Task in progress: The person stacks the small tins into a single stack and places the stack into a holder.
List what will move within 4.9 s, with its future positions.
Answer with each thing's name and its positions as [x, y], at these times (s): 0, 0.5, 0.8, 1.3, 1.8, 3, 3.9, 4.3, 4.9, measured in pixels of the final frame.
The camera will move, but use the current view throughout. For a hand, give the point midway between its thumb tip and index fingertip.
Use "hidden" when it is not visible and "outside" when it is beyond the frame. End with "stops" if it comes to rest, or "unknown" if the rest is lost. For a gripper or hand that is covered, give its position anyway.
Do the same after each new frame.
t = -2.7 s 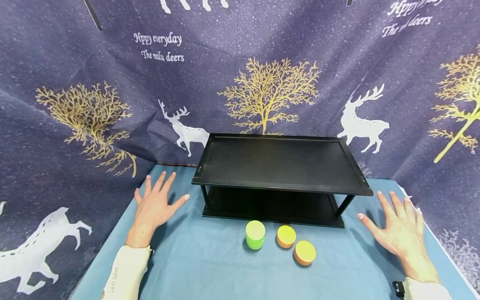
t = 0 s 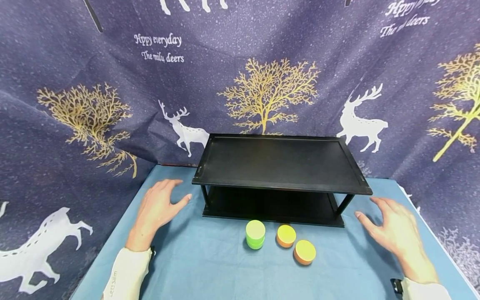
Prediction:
left hand: [184, 189] [189, 192] [192, 195] [196, 197] [201, 200] [218, 208] [229, 215] [233, 219] [239, 224]
right hand: [365, 206] [362, 208] [360, 209] [356, 210] [351, 211] [344, 214] [330, 217] [323, 219] [317, 223]

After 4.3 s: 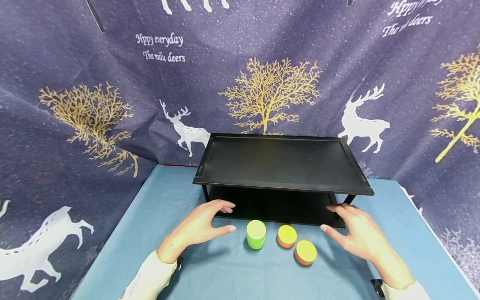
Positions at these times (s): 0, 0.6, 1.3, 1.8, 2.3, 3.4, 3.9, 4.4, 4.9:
left hand: [233, 219] [240, 224] [249, 231] [256, 233] [257, 236] stops
right hand: [324, 220] [318, 224] [311, 227] [306, 232] [301, 244] [300, 258] stops

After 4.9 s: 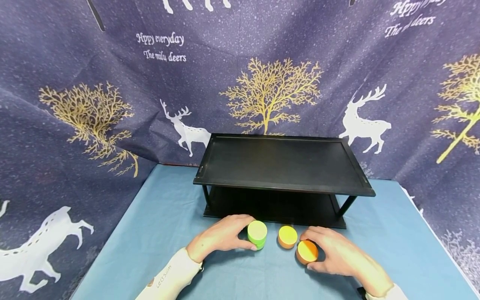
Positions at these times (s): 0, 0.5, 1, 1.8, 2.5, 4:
small orange tin: [307, 252] [308, 249] [308, 245] [306, 243] [303, 239] [291, 232]
right hand: [303, 257] [303, 254] [304, 250] [301, 246] [297, 243] [286, 234]

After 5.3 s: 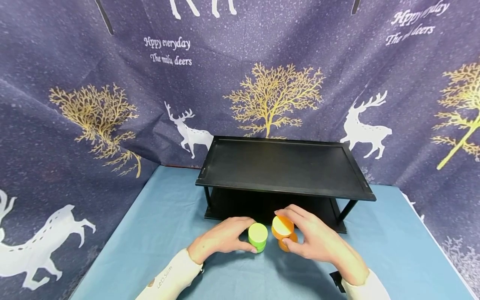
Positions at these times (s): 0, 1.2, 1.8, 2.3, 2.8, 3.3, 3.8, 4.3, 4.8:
small orange tin: [283, 227] [274, 222] [270, 222] [265, 222] [261, 225] [260, 227] stops
right hand: [278, 229] [270, 225] [266, 224] [261, 225] [257, 227] stops

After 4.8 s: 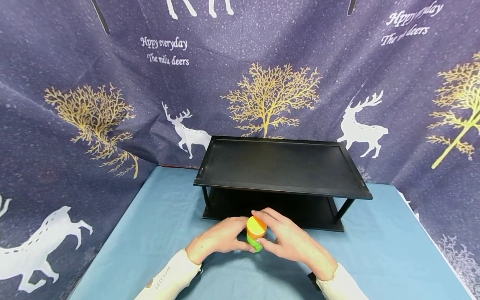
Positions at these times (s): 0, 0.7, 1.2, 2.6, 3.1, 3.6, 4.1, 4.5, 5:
right hand: [253, 229] [255, 228] [262, 228] [276, 234] [277, 238] [279, 242] [281, 242] stops

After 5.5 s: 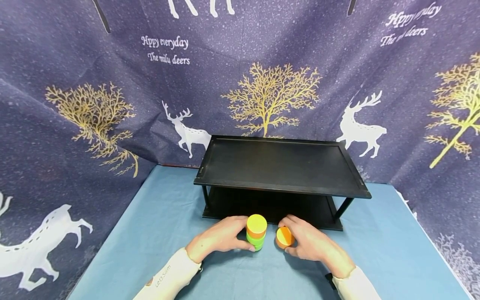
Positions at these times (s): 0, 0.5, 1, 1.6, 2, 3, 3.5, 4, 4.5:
small orange tin: [285, 238] [284, 236] [283, 233] [283, 230] [282, 228] [280, 225] [279, 223] stops
right hand: [282, 242] [281, 240] [279, 237] [278, 234] [277, 234] [275, 229] [274, 226] [274, 222] [273, 221]

